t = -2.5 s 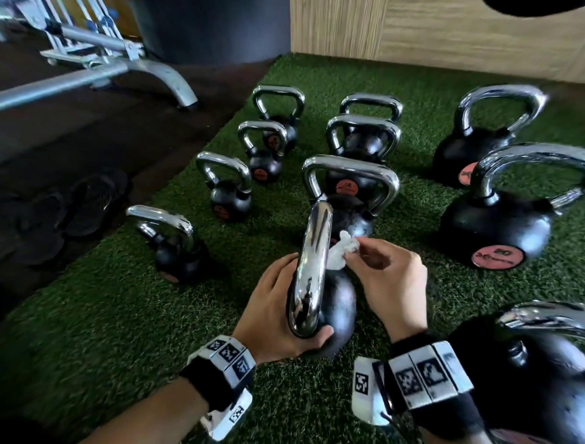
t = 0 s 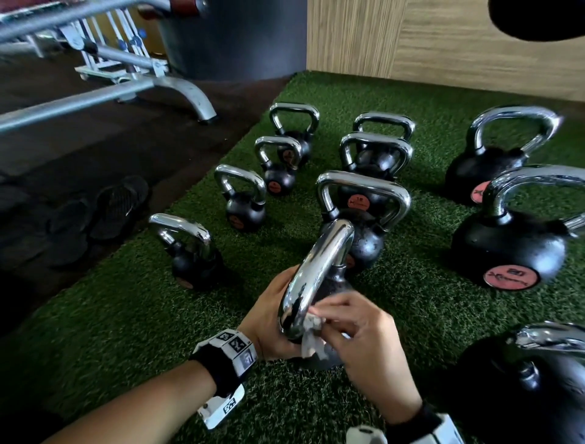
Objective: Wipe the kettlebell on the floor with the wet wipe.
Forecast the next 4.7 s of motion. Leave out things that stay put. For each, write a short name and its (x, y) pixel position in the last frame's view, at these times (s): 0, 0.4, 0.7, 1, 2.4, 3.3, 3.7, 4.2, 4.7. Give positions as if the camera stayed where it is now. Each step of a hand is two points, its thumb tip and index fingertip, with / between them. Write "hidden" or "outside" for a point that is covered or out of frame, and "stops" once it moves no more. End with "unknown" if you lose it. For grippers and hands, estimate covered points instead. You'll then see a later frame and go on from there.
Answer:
white wet wipe: (314, 337) (314, 337) (316, 324) (320, 297) hidden (351, 291) (347, 298) (438, 316) outside
black kettlebell with chrome handle: hidden hidden (320, 304) (317, 303) (316, 298) (304, 300) (302, 302) (306, 305) (306, 305)
black kettlebell with chrome handle: (535, 385) (535, 385) (535, 385) (535, 385) (535, 385) (535, 385) (535, 385) (535, 385) (544, 398)
right hand: (313, 327)/(308, 314) (306, 318)/(293, 317) (303, 306)/(292, 311) (304, 283)/(285, 270) (334, 244)/(352, 247) (361, 284)/(360, 287) (356, 296)/(354, 292) (447, 322)/(438, 303) outside

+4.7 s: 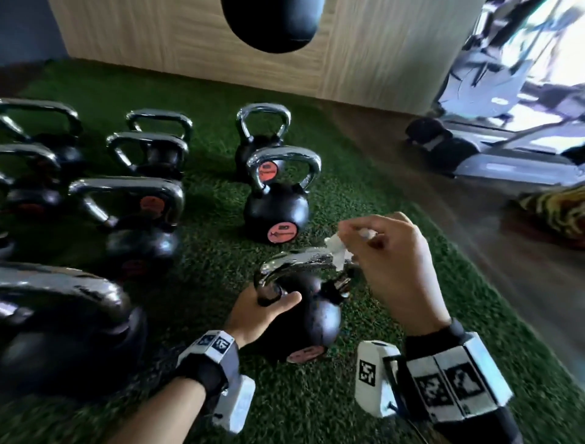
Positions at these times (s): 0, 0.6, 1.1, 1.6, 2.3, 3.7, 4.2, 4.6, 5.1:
white wet wipe: (342, 247) (334, 255) (352, 259) (368, 267) (357, 309) (318, 252) (273, 262) (260, 295) (276, 265)
left hand: (302, 297)/(289, 303) (292, 296)/(285, 304) (293, 297)/(287, 301) (294, 298)/(291, 295) (281, 304)/(257, 332) (312, 250)/(312, 238) (258, 260)/(258, 248) (262, 308)/(260, 296) (280, 263)/(273, 258)
right hand: (342, 227)/(339, 226) (331, 258)/(327, 231) (360, 259)/(346, 239) (379, 268)/(369, 248) (357, 309)/(362, 298) (324, 290)/(326, 283) (324, 290)/(327, 283) (324, 289)/(328, 286) (346, 332)/(343, 326)

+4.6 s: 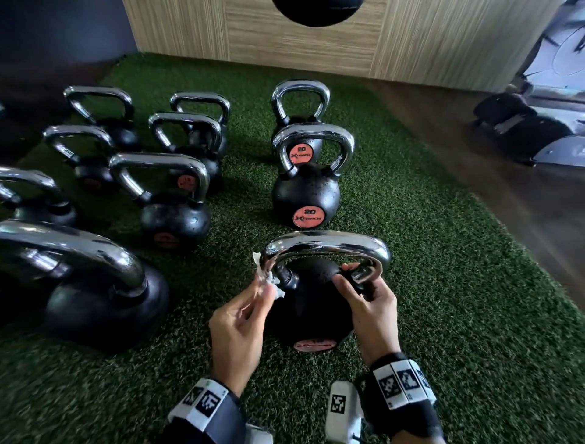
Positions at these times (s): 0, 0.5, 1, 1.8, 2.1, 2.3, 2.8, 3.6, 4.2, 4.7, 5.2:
white wet wipe: (267, 276) (289, 248) (315, 233) (329, 213) (333, 222) (326, 250) (309, 308) (305, 248) (354, 242) (356, 254) (349, 245)
black kettlebell with chrome handle: (315, 293) (322, 285) (317, 285) (319, 286) (318, 288) (320, 287) (320, 285) (319, 287) (319, 287) (324, 284) (321, 279)
left hand: (267, 290)/(267, 277) (293, 245)/(287, 240) (310, 245)/(310, 229) (320, 222)/(323, 204) (314, 233)/(323, 216) (310, 266)/(319, 245) (308, 319)/(312, 299) (291, 253)/(302, 236) (299, 280)/(301, 219) (333, 334)/(328, 267) (322, 322)/(323, 261)
right hand: (338, 278)/(344, 275) (357, 328)/(355, 320) (338, 266)/(336, 260) (331, 264)/(327, 256) (331, 264)/(326, 256) (327, 259)/(326, 257) (323, 261)/(326, 260) (317, 285)/(318, 235) (352, 256)/(357, 235) (354, 265)/(362, 240) (343, 252)/(348, 242)

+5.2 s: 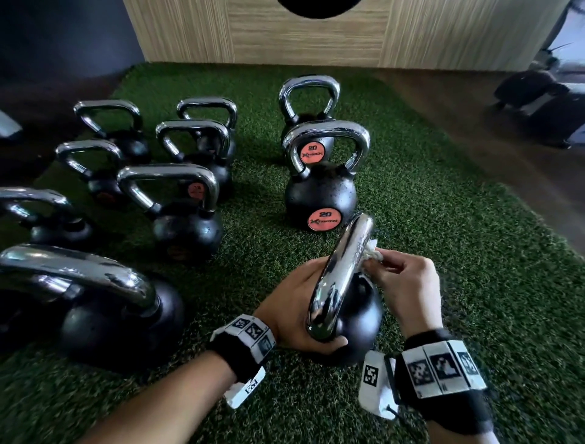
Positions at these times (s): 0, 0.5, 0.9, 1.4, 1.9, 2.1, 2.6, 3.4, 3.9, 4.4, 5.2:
white wet wipe: (371, 251) (377, 226) (362, 233) (354, 293) (334, 338) (338, 338) (341, 332) (358, 273) (373, 246) (371, 249) (369, 253)
black kettlebell with chrome handle: (344, 295) (344, 295) (343, 300) (340, 297) (342, 294) (341, 296) (338, 298) (339, 298) (341, 297) (342, 293) (339, 308)
left hand: (346, 339)/(344, 272) (346, 338)/(339, 264) (347, 335)/(344, 267) (344, 340)/(338, 268) (340, 344)/(344, 268) (346, 347)/(348, 267) (346, 335)/(343, 262) (346, 336)/(341, 269) (344, 337)/(334, 265) (347, 335)/(332, 262) (347, 307)/(346, 267)
right hand: (365, 258)/(370, 247) (376, 232)/(381, 215) (376, 238)/(365, 227) (349, 310)/(351, 284) (331, 345)/(335, 336) (336, 335)/(331, 323) (332, 312)/(322, 318) (338, 279)/(357, 272) (359, 247)/(375, 248) (364, 248)/(366, 244) (357, 241)/(352, 227)

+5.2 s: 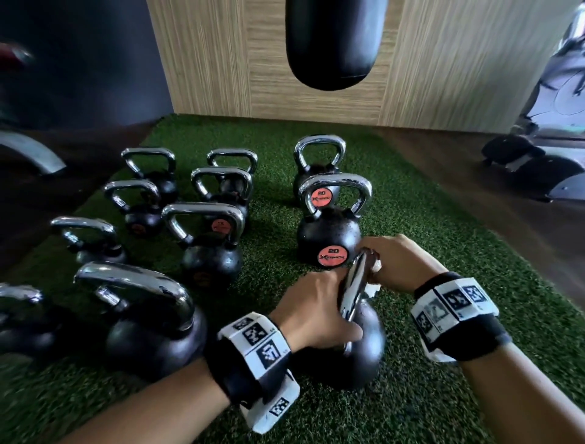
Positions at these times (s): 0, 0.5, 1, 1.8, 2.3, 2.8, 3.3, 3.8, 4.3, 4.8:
white wet wipe: (373, 282) (405, 316) (419, 285) (374, 165) (355, 165) (340, 172) (351, 176) (371, 184) (369, 208) (363, 206)
black kettlebell with chrome handle: (331, 222) (331, 222) (331, 222) (331, 222) (333, 219) (333, 224) (333, 226) (335, 223) (335, 221) (344, 206)
left hand: (356, 324)/(355, 291) (322, 305)/(355, 277) (313, 295)/(349, 263) (275, 191)/(279, 185) (325, 218)/(316, 215) (331, 213)/(326, 210) (330, 217)/(324, 212) (331, 211)/(316, 204) (333, 206)/(313, 206) (337, 188)/(336, 198)
right hand: (363, 272)/(358, 260) (406, 299)/(399, 293) (407, 286)/(404, 279) (372, 162)/(366, 165) (350, 164)/(353, 160) (336, 171)/(332, 167) (351, 175)/(343, 172) (374, 182)/(369, 182) (366, 209)/(370, 211) (363, 211)/(366, 202)

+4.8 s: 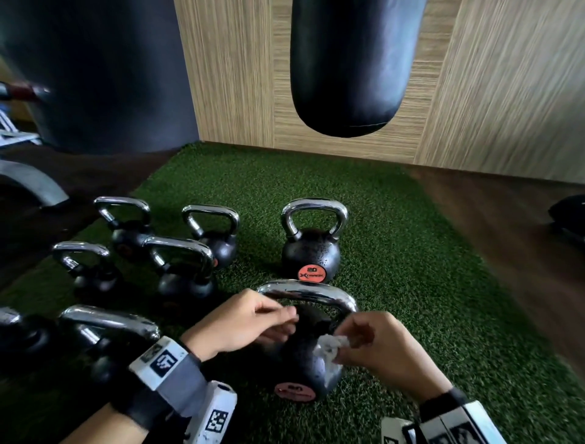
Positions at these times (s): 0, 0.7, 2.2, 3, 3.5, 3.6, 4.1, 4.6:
white wet wipe: (330, 352) (298, 280) (265, 323) (294, 292) (300, 270) (299, 275) (294, 303) (286, 350)
left hand: (295, 314)/(296, 323) (295, 277)/(297, 262) (271, 316)/(265, 312) (295, 292)/(295, 299) (298, 273)/(302, 261) (294, 277)/(298, 264) (292, 304)/(295, 295) (282, 359)/(284, 346)
right hand: (330, 360)/(337, 346) (334, 330)/(354, 296) (325, 352)/(337, 339) (302, 333)/(320, 307) stops

